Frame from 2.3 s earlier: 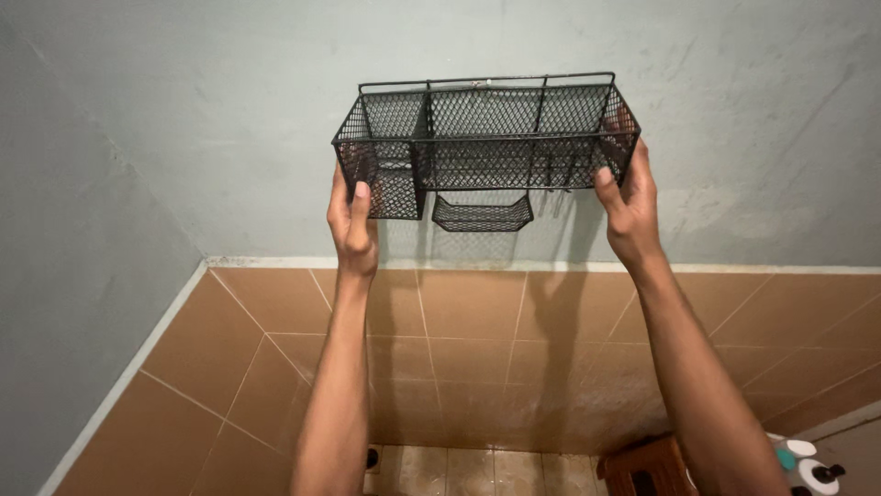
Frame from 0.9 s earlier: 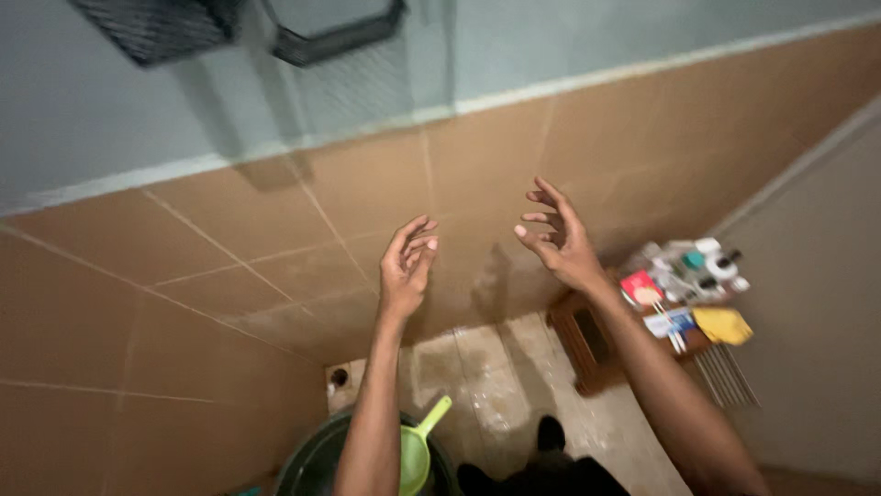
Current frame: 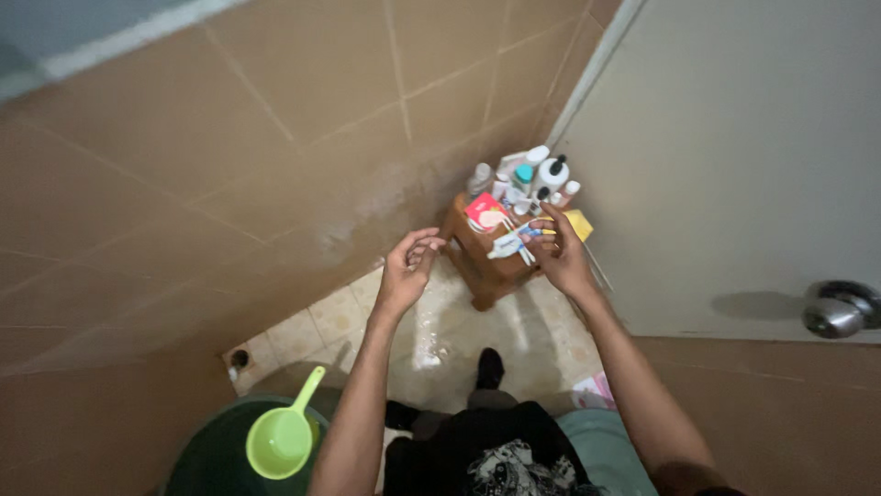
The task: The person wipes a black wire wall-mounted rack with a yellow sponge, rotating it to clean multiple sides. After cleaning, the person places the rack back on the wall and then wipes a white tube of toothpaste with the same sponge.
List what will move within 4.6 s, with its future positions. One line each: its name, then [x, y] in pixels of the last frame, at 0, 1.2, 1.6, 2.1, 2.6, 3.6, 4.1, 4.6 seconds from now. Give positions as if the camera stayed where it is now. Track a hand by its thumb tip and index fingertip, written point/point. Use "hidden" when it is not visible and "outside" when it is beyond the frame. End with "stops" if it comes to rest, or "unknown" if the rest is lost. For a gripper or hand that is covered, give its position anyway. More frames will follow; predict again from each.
blue toothbrush: hidden hidden hidden [518, 225] [522, 227] [547, 253] [560, 250] [562, 247]
left hand: [435, 246]/[437, 231] [465, 267]/[466, 254] [490, 256]/[490, 224] [497, 263]/[495, 236] [488, 266]/[484, 240] [481, 266]/[477, 241] [485, 261]/[482, 235] [490, 261]/[482, 239]
right hand: [526, 242]/[542, 204] [534, 262]/[536, 255] [530, 249]/[531, 242] [534, 251]/[537, 240] [534, 248]/[537, 237] [556, 274]/[559, 267] [568, 283]/[573, 275] [569, 284]/[573, 275]

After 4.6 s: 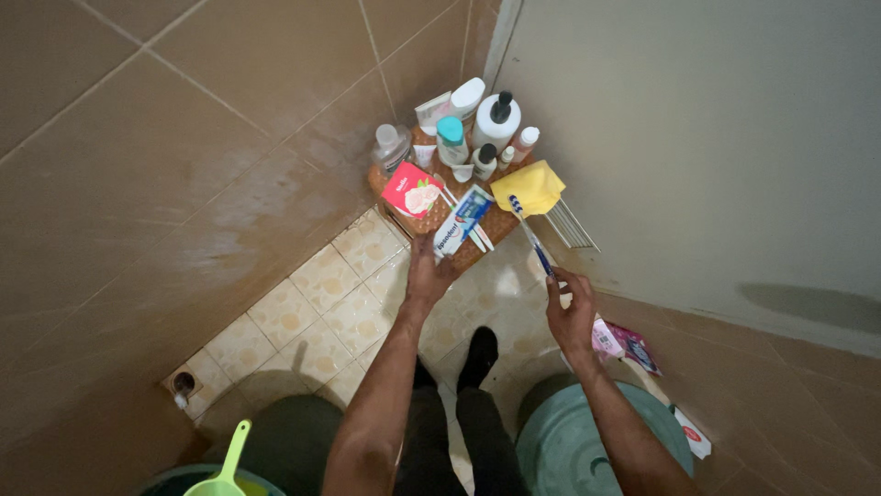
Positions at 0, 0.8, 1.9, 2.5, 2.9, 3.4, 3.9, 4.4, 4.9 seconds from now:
white and blue toothpaste tube: [463, 220] [439, 266] [439, 273] [452, 265] [454, 252] [442, 235] [369, 261] [245, 309] [243, 306]
blue toothbrush: [534, 240] [507, 231] [481, 203] [471, 198] stops
yellow sponge cloth: [529, 189] [529, 189] [529, 189] [518, 176] [533, 185] [534, 215] [457, 251] [262, 315] [121, 424]
left hand: [449, 256]/[434, 229] [422, 312]/[410, 283] [411, 287]/[407, 271] [423, 260]/[413, 251] [421, 240]/[410, 227] [418, 231]/[412, 216] [303, 249]/[322, 232] [154, 327]/[160, 291] [134, 336]/[121, 284]
right hand: [549, 281]/[554, 269] [525, 263]/[527, 254] [503, 228]/[514, 217] [528, 186]/[532, 197] [544, 195]/[541, 197] [552, 220]/[556, 208] [489, 243]/[473, 221] [292, 290]/[298, 251] [233, 368]/[156, 360]

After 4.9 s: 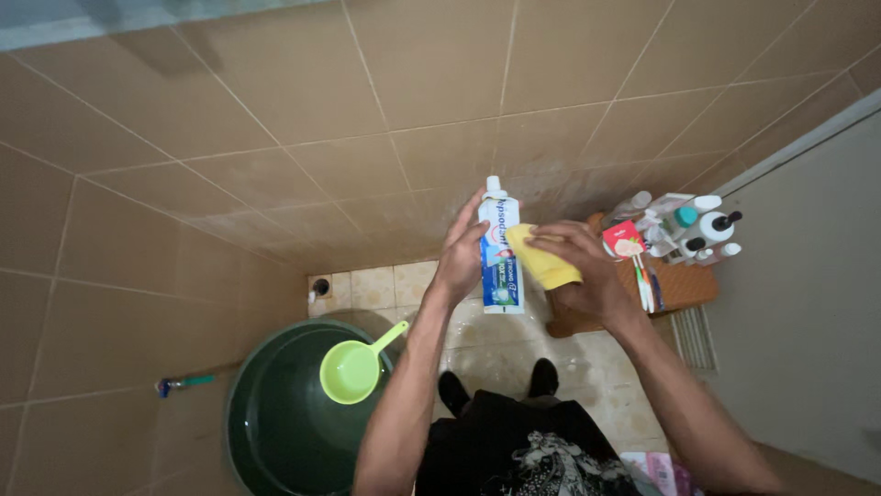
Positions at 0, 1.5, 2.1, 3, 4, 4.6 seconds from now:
white and blue toothpaste tube: [501, 249] [509, 203] [512, 200] [513, 213] [504, 213] [513, 220]
yellow sponge cloth: [542, 258] [562, 241] [537, 265] [542, 212] [542, 244] [538, 218]
left hand: [485, 221]/[489, 187] [478, 169]/[490, 142] [489, 173]/[492, 139] [490, 186]/[493, 151] [477, 186]/[480, 155] [490, 193]/[491, 161]
right hand: [547, 276]/[533, 239] [567, 285]/[537, 259] [550, 305]/[516, 276] [562, 254]/[522, 223] [552, 273]/[523, 252] [549, 256]/[521, 218]

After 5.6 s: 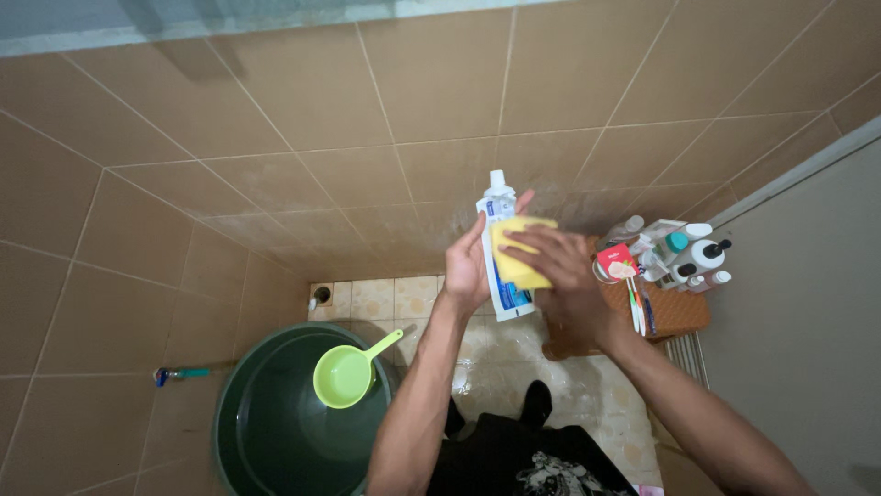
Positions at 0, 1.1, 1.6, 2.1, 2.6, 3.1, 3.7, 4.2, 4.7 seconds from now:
white and blue toothpaste tube: [505, 249] [505, 228] [508, 214] [513, 219] [509, 216] [510, 215] [515, 219] [511, 219] [501, 221]
yellow sponge cloth: [523, 252] [532, 259] [535, 246] [547, 235] [542, 237] [553, 225] [544, 237] [535, 231] [531, 278]
left hand: [481, 212]/[521, 197] [471, 182]/[523, 170] [471, 166]/[528, 158] [478, 171]/[533, 166] [474, 169]/[529, 163] [475, 164]/[531, 159] [481, 170]/[534, 165] [477, 170]/[530, 166] [467, 171]/[518, 164]
right hand: [534, 282]/[504, 249] [546, 293]/[513, 264] [548, 288]/[510, 254] [555, 281]/[523, 243] [551, 283]/[522, 250] [567, 266]/[535, 242] [546, 275]/[521, 244] [556, 266]/[517, 236] [555, 300]/[513, 277]

